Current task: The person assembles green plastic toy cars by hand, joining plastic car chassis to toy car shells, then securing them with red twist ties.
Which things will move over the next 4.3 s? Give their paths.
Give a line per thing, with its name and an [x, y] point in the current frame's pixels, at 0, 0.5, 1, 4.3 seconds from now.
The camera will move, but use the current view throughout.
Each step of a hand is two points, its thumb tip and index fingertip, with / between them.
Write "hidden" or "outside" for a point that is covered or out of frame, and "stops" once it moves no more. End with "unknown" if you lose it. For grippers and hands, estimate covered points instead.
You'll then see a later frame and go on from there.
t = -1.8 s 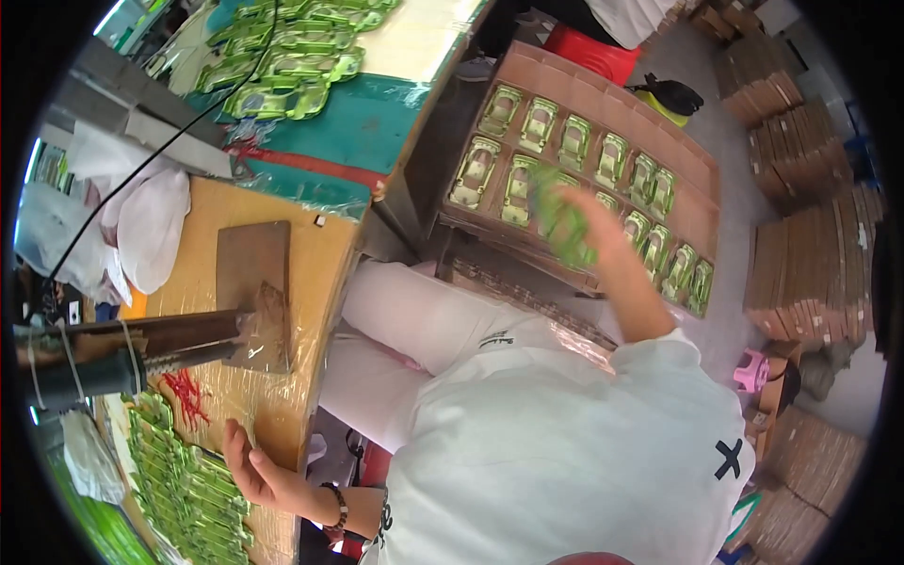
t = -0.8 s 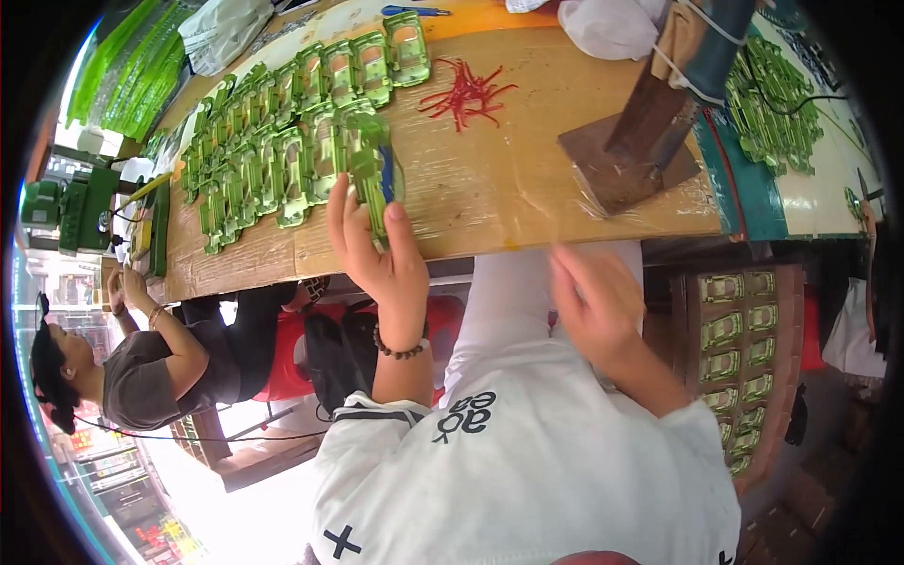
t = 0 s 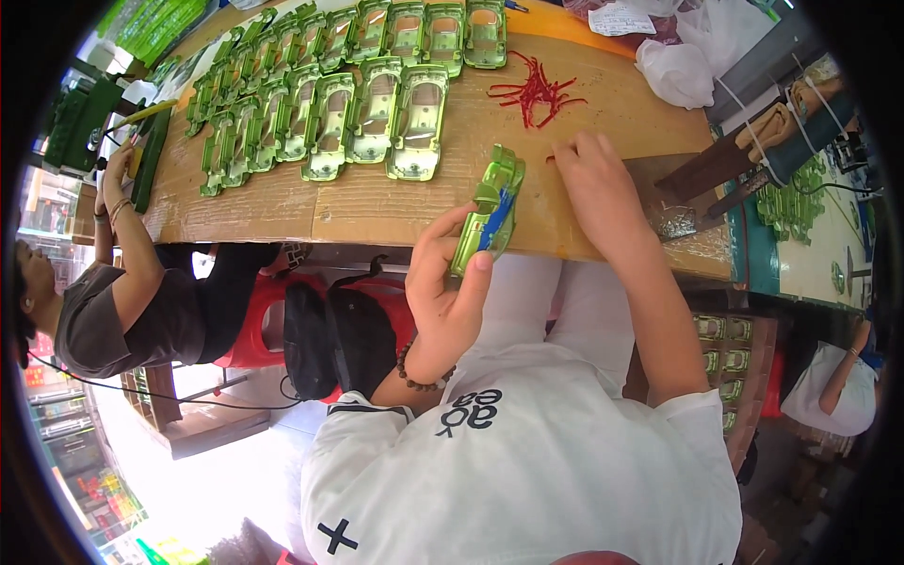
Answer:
green toy car shell: [489, 212] [484, 213] [543, 250] [717, 278]
thin red plastic strip: [551, 157] [563, 178] [581, 212] hidden
left hand: [486, 252]/[478, 254] [481, 253]/[472, 255] [525, 288]/[523, 280] [599, 241]/[594, 226]
right hand: [578, 166]/[567, 138] [573, 180]/[570, 173] [604, 228]/[601, 193] [726, 238]/[709, 221]

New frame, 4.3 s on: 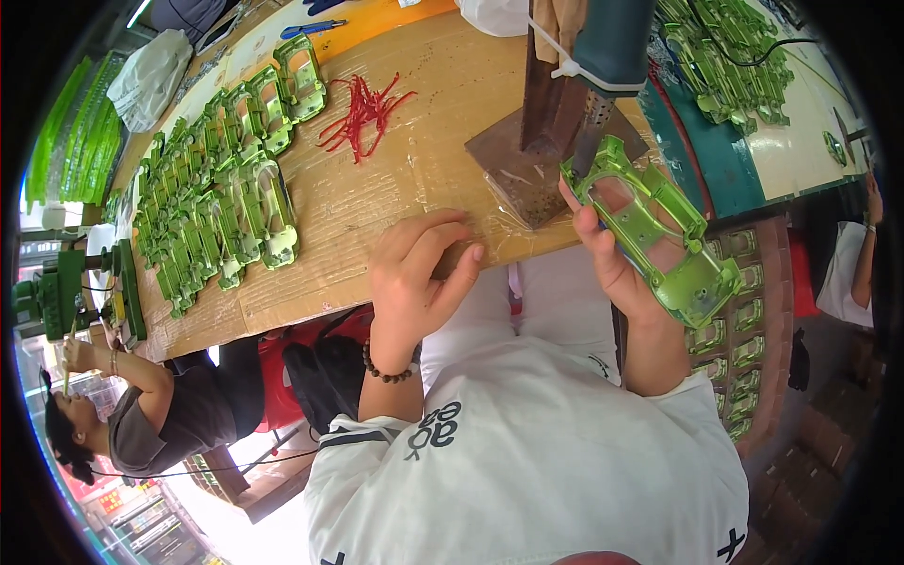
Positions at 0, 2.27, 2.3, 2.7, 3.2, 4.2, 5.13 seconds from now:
green toy car shell: [274, 212] [279, 183] [279, 187] [310, 226] [381, 287] [426, 305] [446, 311]
thin red plastic strip: hidden hidden hidden hidden [391, 278] [462, 292] [494, 299]
left hand: [476, 246]/[463, 234] [303, 207]/[284, 204] [304, 211]/[285, 210] [337, 246]/[311, 252] [409, 328]/[377, 324] [462, 343]/[437, 337] [482, 362]/[444, 344]
right hand: [653, 172]/[607, 167] [548, 283]/[541, 278] [513, 264]/[503, 258] [413, 98]/[416, 92] [406, 264]/[373, 244] [461, 312]/[455, 265] [477, 337]/[491, 276]

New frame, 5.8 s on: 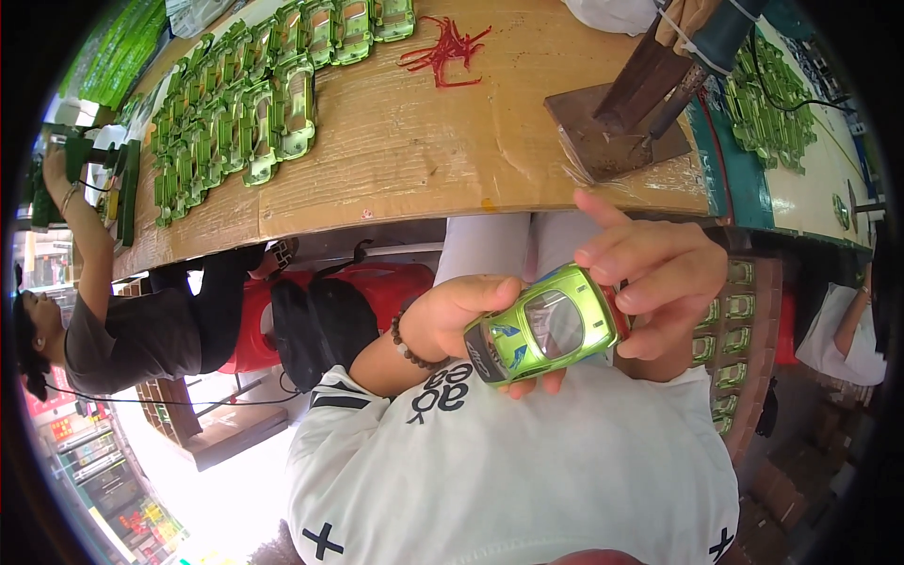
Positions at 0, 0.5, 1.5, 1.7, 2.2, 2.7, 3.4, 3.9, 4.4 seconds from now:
green toy car shell: [544, 325] [549, 326] [638, 260] [659, 200] [689, 203] [698, 202] [677, 224] [682, 221] [685, 219]
left hand: [507, 276]/[578, 331] [511, 271]/[579, 333] [535, 288]/[529, 192] [495, 184]/[489, 134] [504, 182]/[502, 172] stops
right hand: [616, 354]/[622, 308] [615, 356]/[613, 298] [661, 214]/[623, 188] [659, 181]/[621, 161] [678, 168]/[635, 145] [681, 172]/[639, 149] [696, 181]/[664, 152] [698, 184]/[666, 154] [696, 189]/[666, 154]

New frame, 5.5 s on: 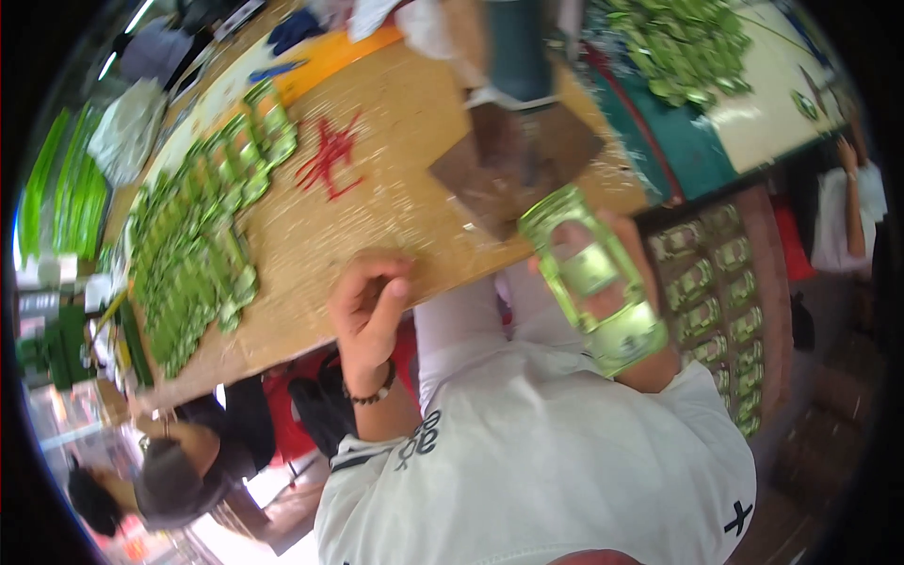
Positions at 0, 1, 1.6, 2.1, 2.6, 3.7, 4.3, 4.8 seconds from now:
green toy car shell: [593, 280] [771, 316] [755, 216] [738, 201] [739, 192] hidden hidden hidden
green toy car shell: [234, 264] [234, 264] [234, 264] [234, 264] hidden [273, 266] [332, 327] [400, 343]
thin red plastic strip: hidden hidden hidden hidden hidden hidden [353, 316] [398, 328]
left hand: [401, 282]/[399, 272] [368, 276]/[374, 270] [364, 250]/[369, 252] [406, 267]/[404, 267] [291, 297]/[303, 294] [305, 302]/[291, 292] [361, 367]/[302, 330] [424, 391]/[366, 325]
right hand: [604, 214]/[562, 228] [790, 324]/[792, 320] [776, 225]/[774, 230] [738, 196]/[756, 205] [729, 193]/[745, 197] [348, 202]/[332, 191] [368, 302]/[333, 306] [426, 318]/[386, 312]

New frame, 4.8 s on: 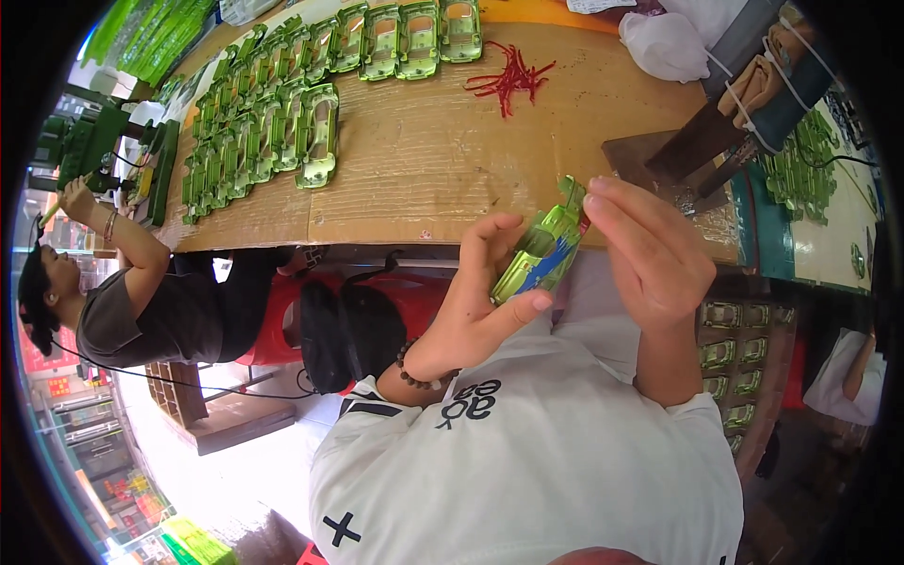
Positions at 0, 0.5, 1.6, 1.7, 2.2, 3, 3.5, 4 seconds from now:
green toy car shell: [542, 249] [569, 242] [570, 344] [571, 348] [587, 373] [553, 297] [558, 304] [579, 373]
thin red plastic strip: [583, 222] [604, 241] [643, 328] [645, 332] [581, 417] [508, 366] hidden hidden
left hand: [549, 301]/[515, 219] [565, 301]/[519, 216] [530, 314]/[602, 344] [536, 315]/[605, 346] [555, 339]/[610, 361] [538, 277]/[570, 288] [547, 282]/[574, 292] [546, 335]/[584, 383]
right hand: [609, 225]/[602, 197] [605, 246]/[617, 216] [635, 371]/[641, 326] [640, 378]/[646, 337] [638, 397]/[624, 341] [594, 356]/[599, 343] [512, 373]/[509, 363] [636, 345]/[633, 333]

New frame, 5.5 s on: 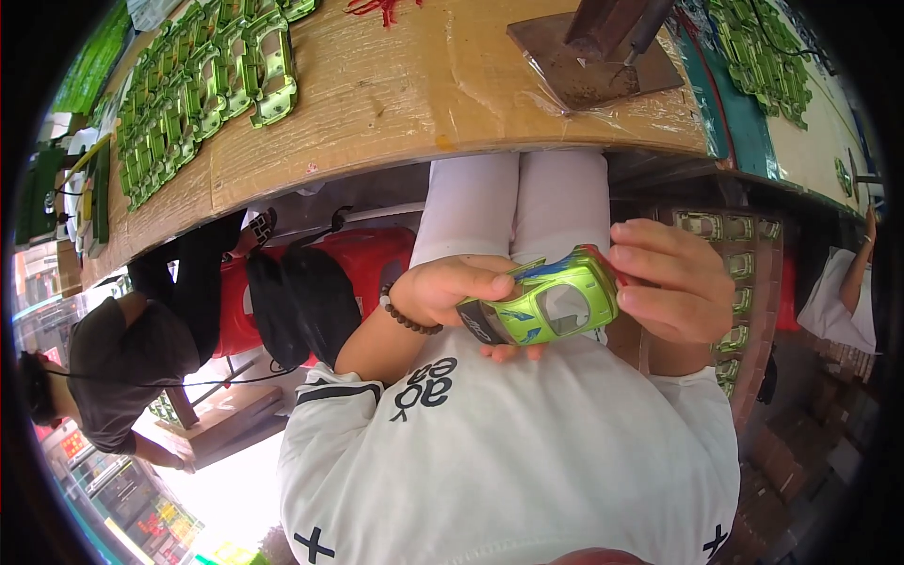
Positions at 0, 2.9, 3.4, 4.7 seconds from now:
green toy car shell: [541, 299] [660, 154] [683, 138] [684, 146]
left hand: [499, 278]/[551, 325] [462, 110]/[419, 37] [453, 101]/[443, 62] [449, 102]/[447, 71]
right hand: [618, 289]/[628, 280] [671, 125]/[622, 98] [676, 106]/[605, 81] [681, 101]/[621, 79]

